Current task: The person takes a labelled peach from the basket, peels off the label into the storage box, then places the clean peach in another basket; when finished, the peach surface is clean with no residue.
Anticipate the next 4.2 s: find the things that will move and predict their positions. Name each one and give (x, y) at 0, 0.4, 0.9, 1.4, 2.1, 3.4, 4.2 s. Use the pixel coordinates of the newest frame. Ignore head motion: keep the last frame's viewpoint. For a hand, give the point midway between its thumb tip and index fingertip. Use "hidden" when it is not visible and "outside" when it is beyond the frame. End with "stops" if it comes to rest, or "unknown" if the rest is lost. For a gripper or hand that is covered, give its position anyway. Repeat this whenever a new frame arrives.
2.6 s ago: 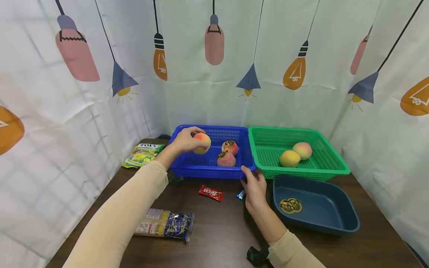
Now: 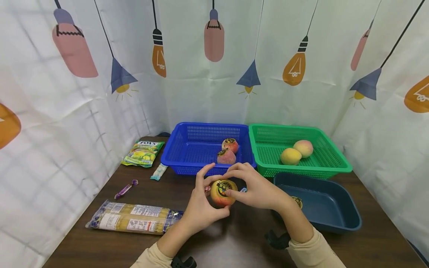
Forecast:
black and gold label: (225, 188) (225, 188) (236, 179) (275, 187) (290, 205) stops
left hand: (215, 188) (214, 187) (216, 189) (219, 192) (220, 193) (223, 196) (225, 200)
right hand: (217, 188) (220, 187) (235, 179) (269, 185) (282, 204) (325, 150) (333, 158)

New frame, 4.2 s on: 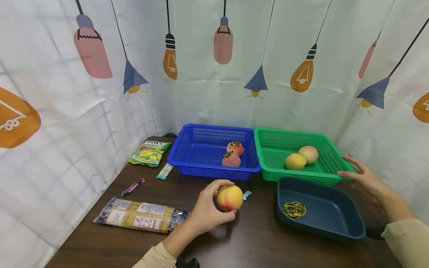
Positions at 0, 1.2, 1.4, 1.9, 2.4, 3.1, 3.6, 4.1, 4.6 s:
yellow peach with red blush: (229, 198) (278, 147) (278, 147) (276, 158) (271, 153) (278, 149) stops
left hand: (229, 201) (280, 148) (280, 148) (279, 159) (265, 149) (238, 139) (236, 139) (237, 142) (237, 145)
right hand: (338, 164) (339, 166) (339, 166) (339, 165) (339, 164) (313, 161) (253, 186) (246, 172) (245, 165)

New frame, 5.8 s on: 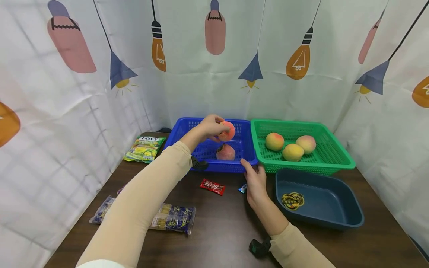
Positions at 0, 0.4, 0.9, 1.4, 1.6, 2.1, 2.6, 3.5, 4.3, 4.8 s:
red-orange speckled peach: (225, 131) (224, 133) (215, 170) (219, 181) (220, 184) (223, 187) (224, 188) stops
black and gold label: hidden hidden (203, 169) (212, 180) (216, 183) (224, 188) (226, 190) (251, 176) (289, 196) (292, 200)
left hand: (222, 126) (215, 127) (207, 165) (214, 176) (216, 181) (221, 188) (220, 186) (221, 186) stops
right hand: (241, 158) (241, 158) (241, 158) (242, 170) (231, 161) (215, 184) (216, 189) (250, 176) (281, 192) (284, 199)

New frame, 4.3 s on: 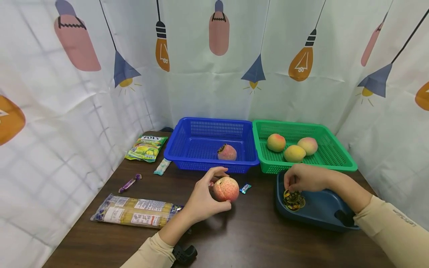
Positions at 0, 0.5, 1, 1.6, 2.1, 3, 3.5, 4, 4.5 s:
red-orange speckled peach: (226, 190) (226, 191) (227, 191) (227, 192) (228, 194) (259, 203) (276, 145) (271, 143) (276, 145)
left hand: (223, 188) (224, 189) (224, 189) (225, 191) (226, 193) (258, 204) (276, 146) (271, 142) (276, 142)
right hand: (283, 193) (286, 200) (289, 191) (330, 149) (337, 155) stops

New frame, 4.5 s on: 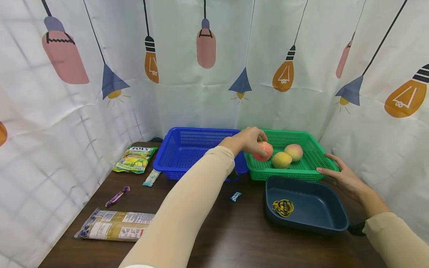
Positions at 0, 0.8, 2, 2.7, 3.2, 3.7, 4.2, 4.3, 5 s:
red-orange speckled peach: (263, 151) (277, 166) stops
pink peach: (217, 162) (217, 162) (217, 162) (220, 161) (220, 162) (217, 154) (225, 150) (229, 153) (223, 192)
black and gold label: hidden hidden hidden hidden hidden hidden hidden (217, 147) (211, 191)
left hand: (262, 149) (254, 153) (223, 161) (220, 161) (220, 165) (218, 152) (222, 149) (226, 153) (219, 192)
right hand: (319, 161) (319, 159) (239, 184) (235, 169) stops

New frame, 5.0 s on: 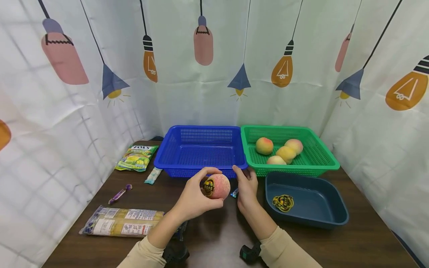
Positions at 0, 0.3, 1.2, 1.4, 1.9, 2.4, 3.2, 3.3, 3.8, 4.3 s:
pink peach: (217, 187) (218, 193) (218, 198) (218, 198) (217, 198) (219, 200) (222, 201) stops
black and gold label: (208, 187) (211, 193) (219, 197) (219, 197) (221, 198) (226, 192) (277, 179) (280, 185) (282, 200) (282, 204)
left hand: (216, 188) (218, 196) (216, 195) (216, 195) (216, 196) (216, 197) (220, 203) stops
right hand: (232, 165) (234, 166) (210, 196) (212, 198) (213, 199) (224, 192) (276, 177) (278, 181) (277, 196) (279, 188)

